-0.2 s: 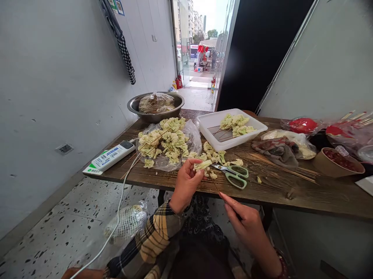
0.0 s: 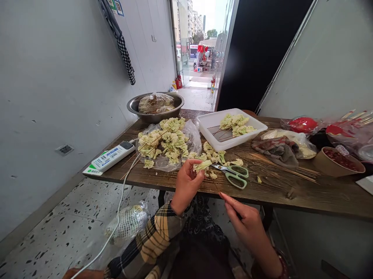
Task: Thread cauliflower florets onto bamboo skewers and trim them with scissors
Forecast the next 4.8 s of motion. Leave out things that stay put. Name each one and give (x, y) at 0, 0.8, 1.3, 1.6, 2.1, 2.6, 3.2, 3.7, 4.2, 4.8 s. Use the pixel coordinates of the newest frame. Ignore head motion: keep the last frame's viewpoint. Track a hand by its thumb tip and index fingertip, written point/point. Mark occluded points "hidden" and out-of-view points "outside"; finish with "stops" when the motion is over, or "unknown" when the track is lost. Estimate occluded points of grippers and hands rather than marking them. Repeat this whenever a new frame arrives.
pale cauliflower floret: (202, 167) (202, 168) (208, 174) (215, 179) (217, 184) (214, 179) (222, 175) (220, 174) (232, 172) (228, 171)
thin bamboo skewer: (217, 190) (214, 191) (214, 188) (218, 184) (218, 187) (217, 187) (222, 175) (218, 180) (226, 175) (224, 175)
left hand: (204, 170)/(202, 164) (203, 173)/(202, 167) (208, 179)/(208, 173) (215, 184)/(214, 178) (219, 187)/(223, 184) (216, 178)/(218, 180) (207, 170)/(210, 169) (218, 179)/(220, 177) (211, 170)/(213, 169) (192, 158)/(194, 152)
right hand: (227, 206)/(219, 193) (223, 205)/(215, 192) (222, 198)/(215, 188) (224, 195)/(217, 185) (225, 200)/(218, 194) (222, 194)/(216, 191) (229, 182)/(225, 183) (224, 189)/(219, 186) (232, 184)/(227, 186) (230, 182)/(225, 181)

